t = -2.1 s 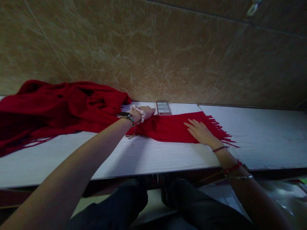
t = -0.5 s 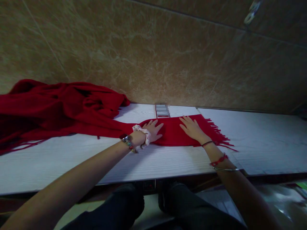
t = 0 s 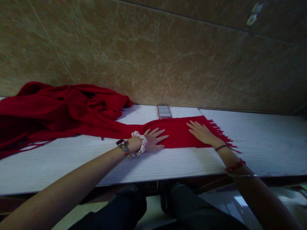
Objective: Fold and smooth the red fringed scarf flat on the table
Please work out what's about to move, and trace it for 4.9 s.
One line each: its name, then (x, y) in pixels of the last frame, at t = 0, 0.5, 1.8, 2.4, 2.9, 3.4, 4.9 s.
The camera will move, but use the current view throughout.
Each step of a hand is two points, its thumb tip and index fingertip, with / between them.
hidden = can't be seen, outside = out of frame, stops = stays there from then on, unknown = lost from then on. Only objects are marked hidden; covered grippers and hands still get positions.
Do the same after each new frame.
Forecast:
red fringed scarf: (126, 130) (133, 131) (134, 130) (129, 129) stops
left hand: (162, 147)/(167, 137) (181, 135)/(180, 126) (180, 140)/(175, 128) (166, 146)/(167, 134) (166, 134)/(166, 129) (165, 136)/(165, 129) (162, 141)/(161, 131)
right hand: (190, 131)/(186, 124) (186, 124)/(184, 119) (185, 128)/(182, 120) (178, 137)/(174, 127) (176, 131)/(175, 122) (177, 134)/(176, 127) unknown

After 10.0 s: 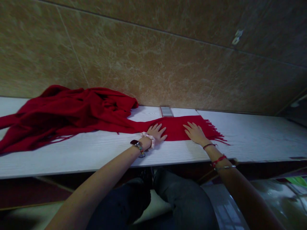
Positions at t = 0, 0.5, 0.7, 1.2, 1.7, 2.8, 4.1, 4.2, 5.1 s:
left hand: (166, 136)/(165, 128) (166, 136)/(165, 128) (165, 136)/(164, 128) (165, 137)/(165, 128) (162, 135)/(162, 128) (163, 137)/(162, 127) (161, 136)/(165, 131) stops

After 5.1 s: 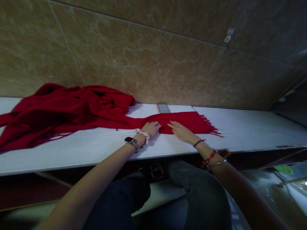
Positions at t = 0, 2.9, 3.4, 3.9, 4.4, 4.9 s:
red fringed scarf: (135, 123) (144, 122) (132, 122) stops
right hand: (173, 130)/(168, 125) (154, 135)/(154, 137) (180, 122)/(179, 116) (177, 120)/(176, 114) (186, 115)/(186, 109) (192, 121)/(191, 117)

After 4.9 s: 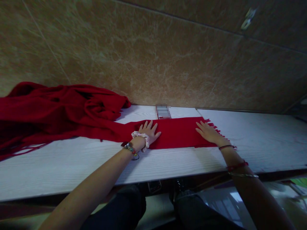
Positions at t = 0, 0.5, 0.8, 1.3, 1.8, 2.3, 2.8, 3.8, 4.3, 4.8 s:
red fringed scarf: (126, 131) (128, 133) (123, 133) (122, 135) (112, 134) (114, 133) (114, 134) (111, 133) (112, 133) (128, 131)
left hand: (160, 133)/(157, 125) (119, 132)/(122, 123) (104, 129)/(114, 127) (106, 141)/(111, 141) (146, 145)/(146, 135) (144, 140)/(145, 133) (140, 133)/(144, 132) (139, 131)/(144, 129) (140, 132)/(145, 131) (115, 130)/(121, 128)
right hand: (197, 129)/(196, 123) (156, 148)/(149, 143) (160, 143)/(151, 141) (158, 142)/(154, 140) (149, 141)/(146, 139) (159, 142)/(153, 140) (166, 140)/(160, 140) (161, 138)/(158, 136) (167, 140)/(165, 138) (171, 139)/(167, 140)

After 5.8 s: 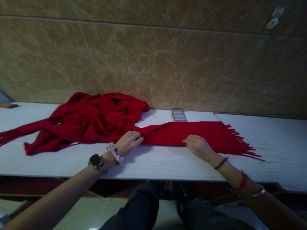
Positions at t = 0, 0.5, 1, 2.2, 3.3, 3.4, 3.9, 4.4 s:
red fringed scarf: (146, 134) (148, 134) (146, 133) (143, 133) (138, 133) stops
left hand: (139, 139)/(142, 140) (145, 142)/(147, 143) (143, 144)/(148, 144) (140, 148)/(148, 145) (144, 151)/(148, 146) stops
right hand: (187, 143)/(183, 144) (183, 146)/(175, 143) (185, 148)/(175, 144) (152, 125)/(151, 127) (145, 124)/(146, 125) (144, 128)/(144, 125) (151, 124)/(150, 125) (151, 125)/(150, 126)

